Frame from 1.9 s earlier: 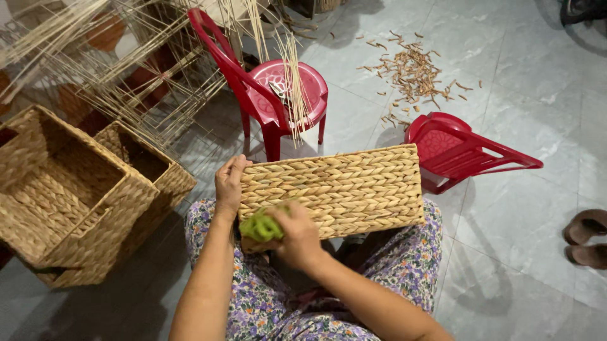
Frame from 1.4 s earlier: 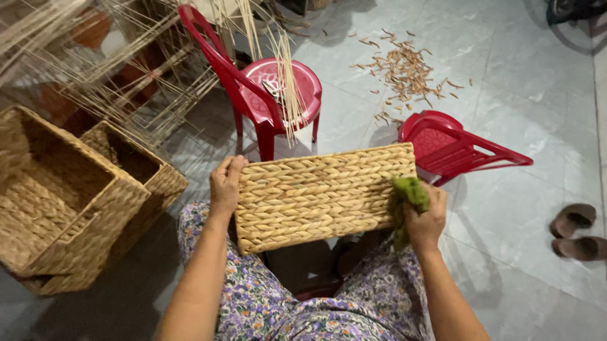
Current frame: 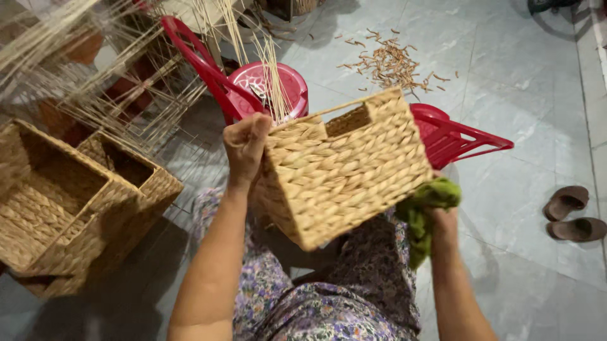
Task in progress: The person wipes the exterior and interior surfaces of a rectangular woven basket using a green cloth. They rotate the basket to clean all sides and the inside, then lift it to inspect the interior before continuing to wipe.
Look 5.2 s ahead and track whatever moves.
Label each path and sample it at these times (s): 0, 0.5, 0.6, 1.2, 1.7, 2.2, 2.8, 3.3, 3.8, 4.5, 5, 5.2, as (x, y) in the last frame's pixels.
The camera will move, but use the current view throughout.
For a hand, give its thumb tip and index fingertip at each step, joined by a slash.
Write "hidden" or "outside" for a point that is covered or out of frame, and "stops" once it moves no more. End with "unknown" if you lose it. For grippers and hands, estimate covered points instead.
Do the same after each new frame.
rectangular woven basket: (341, 169) (328, 189) (332, 192) (319, 197) (326, 192) (319, 201) (320, 195) (321, 195) (317, 197) (323, 197) (318, 198) (318, 196)
green cloth: (426, 208) (423, 190) (342, 191) (374, 156) (253, 247) (343, 209) (336, 207) (277, 213) (356, 154) (281, 197) (338, 164) (372, 153)
left hand: (264, 121)/(265, 142) (258, 150)/(268, 150) (261, 154)/(266, 152) (256, 156)/(260, 171) (260, 164)/(261, 170) (261, 159)/(265, 168) (258, 163)/(262, 168) (241, 154)/(257, 162) (249, 160)/(260, 161) (245, 157)/(252, 176) (248, 159)/(258, 168) (249, 159)/(259, 161)
right hand: (424, 198)/(428, 174) (414, 186)/(428, 171) (325, 195)/(344, 171) (378, 167)/(388, 146) (266, 257)/(261, 231) (342, 214)/(349, 193) (337, 212)/(334, 194) (281, 219)/(283, 195) (355, 155)/(362, 134) (287, 205)/(287, 181) (339, 162)/(343, 144) (367, 156)/(380, 137)

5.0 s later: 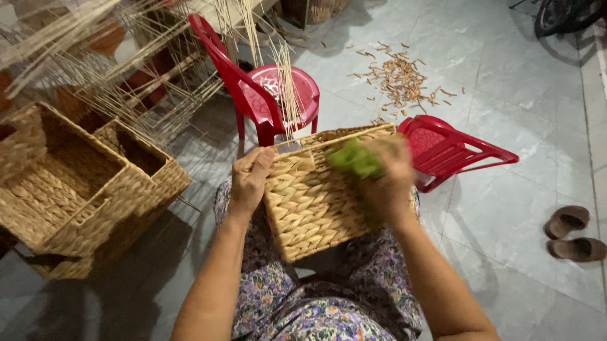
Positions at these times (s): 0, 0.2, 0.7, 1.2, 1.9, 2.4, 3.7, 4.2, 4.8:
rectangular woven basket: (334, 191) (334, 189) (336, 187) (337, 192) (325, 190) (323, 191) (334, 179) (331, 185) (332, 178)
green cloth: (356, 160) (389, 151) (249, 234) (384, 168) (383, 166) (381, 165) (271, 225) (393, 173) (300, 221)
left hand: (270, 150)/(277, 160) (271, 149)/(279, 153) (262, 148)/(276, 157) (284, 151)/(287, 144) (273, 213)/(285, 192) (246, 178)/(248, 151) (267, 144)/(269, 159) (275, 145)/(280, 155) (267, 142)/(270, 157)
right hand: (356, 159)/(362, 141) (384, 154)/(398, 135) (253, 237)/(252, 214) (389, 172)/(398, 151) (384, 169)/(393, 149) (382, 170)/(395, 150) (275, 233)/(281, 206) (388, 175)/(401, 160) (301, 229)/(309, 204)

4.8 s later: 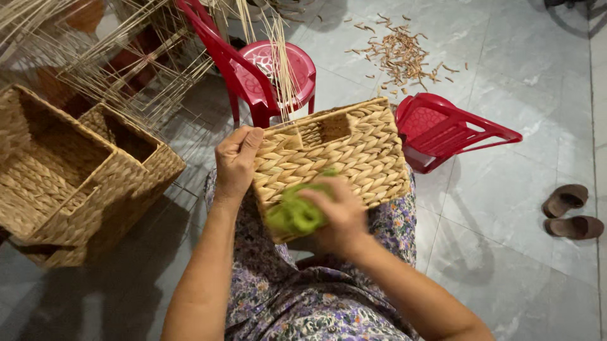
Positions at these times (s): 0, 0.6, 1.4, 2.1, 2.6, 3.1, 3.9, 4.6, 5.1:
rectangular woven basket: (329, 167) (330, 169) (329, 170) (300, 168) (316, 169) (310, 156) (306, 151) (308, 149) (318, 150)
green cloth: (296, 212) (275, 194) (420, 152) (436, 175) (426, 165) (402, 149) (366, 123) (397, 123) (258, 120)
left hand: (259, 129)/(262, 145) (258, 130)/(260, 145) (346, 123)/(336, 118) (231, 101)/(248, 105) (216, 125)/(226, 124) (221, 120)/(228, 106) (228, 106)/(234, 99) (224, 103)/(232, 95) (225, 99)/(237, 92)
right hand: (297, 220)/(305, 195) (281, 198)/(282, 171) (424, 143)/(425, 131) (438, 161)/(423, 155) (427, 151)/(420, 147) (401, 138)/(398, 134) (361, 129)/(376, 109) (393, 128)/(407, 108) (271, 134)/(266, 105)

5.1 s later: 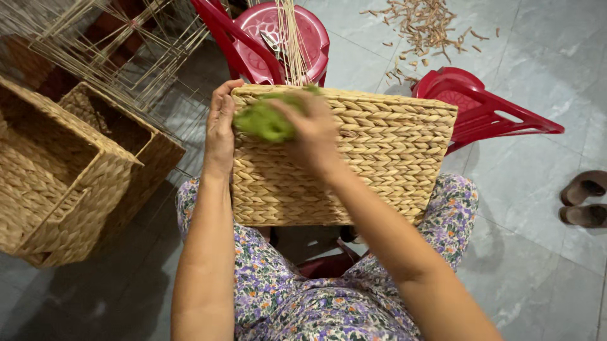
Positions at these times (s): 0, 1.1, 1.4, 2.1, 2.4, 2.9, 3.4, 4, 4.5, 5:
green cloth: (267, 119) (393, 164) (336, 173) (418, 150) (293, 135) (424, 133) (257, 126) (406, 138) (257, 176) (375, 173)
left hand: (226, 95)/(240, 84) (234, 93)/(243, 82) (239, 93)/(246, 81) (238, 96)/(244, 83) (237, 97)/(243, 85) (232, 95)/(244, 84) (207, 93)/(243, 81) (209, 95)/(244, 84) (234, 95)/(244, 82) (241, 95)/(243, 79)
right hand: (283, 134)/(277, 102) (393, 164)/(403, 145) (333, 169)/(342, 155) (418, 154)/(434, 135) (293, 142)/(301, 118) (419, 128)/(437, 112) (270, 135)/(264, 106) (406, 139)/(422, 122) (266, 180)/(261, 160) (379, 175)/(389, 159)

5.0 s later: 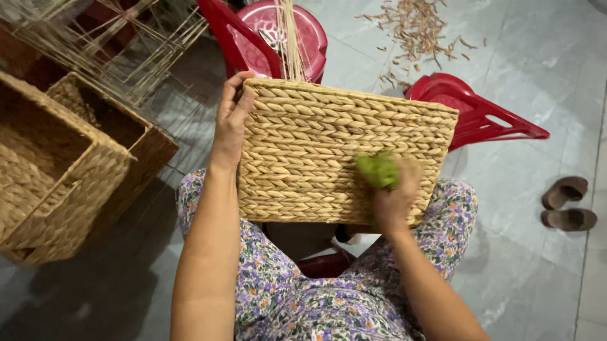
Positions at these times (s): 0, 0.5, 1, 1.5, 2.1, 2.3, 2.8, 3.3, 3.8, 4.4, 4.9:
green cloth: (377, 171) (280, 207) (346, 204) (356, 204) (333, 201) (309, 208) (386, 196) (249, 210) (371, 199) (256, 204) (355, 192)
right hand: (381, 173)/(392, 157) (285, 210)/(284, 190) (339, 207)/(350, 190) (358, 204)/(362, 186) (323, 206)/(340, 186) (315, 213)/(314, 192) (386, 204)/(401, 182) (251, 215)/(244, 197) (364, 199)/(380, 178) (256, 212)/(256, 189) (346, 194)/(362, 175)

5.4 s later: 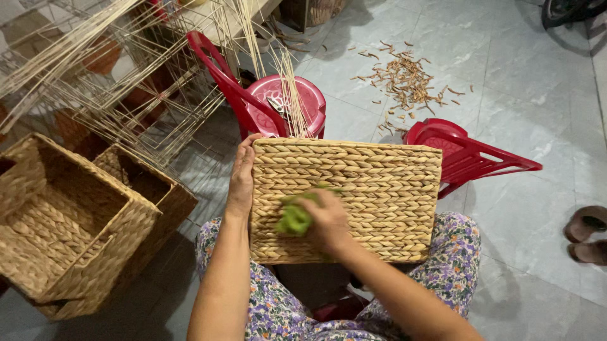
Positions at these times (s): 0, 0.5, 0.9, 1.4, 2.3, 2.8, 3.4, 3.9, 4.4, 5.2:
green cloth: (295, 217) (378, 195) (296, 189) (397, 165) (353, 161) (310, 173) (260, 208) (381, 199) (263, 219) (289, 249)
left hand: (249, 146)/(261, 137) (252, 147)/(260, 137) (253, 148)/(258, 136) (256, 147)/(262, 137) (241, 147)/(261, 138) (236, 150)/(258, 140) (234, 146)/(261, 135) (237, 149)/(260, 138) (236, 147)/(259, 137) (245, 145)/(260, 134)
right hand: (300, 218)/(296, 200) (381, 195)/(385, 180) (298, 197)/(299, 174) (403, 166)/(402, 149) (351, 160)/(361, 149) (316, 174)/(313, 155) (266, 211)/(263, 192) (375, 198)/(384, 184) (272, 226)/(265, 204) (295, 251)/(288, 235)

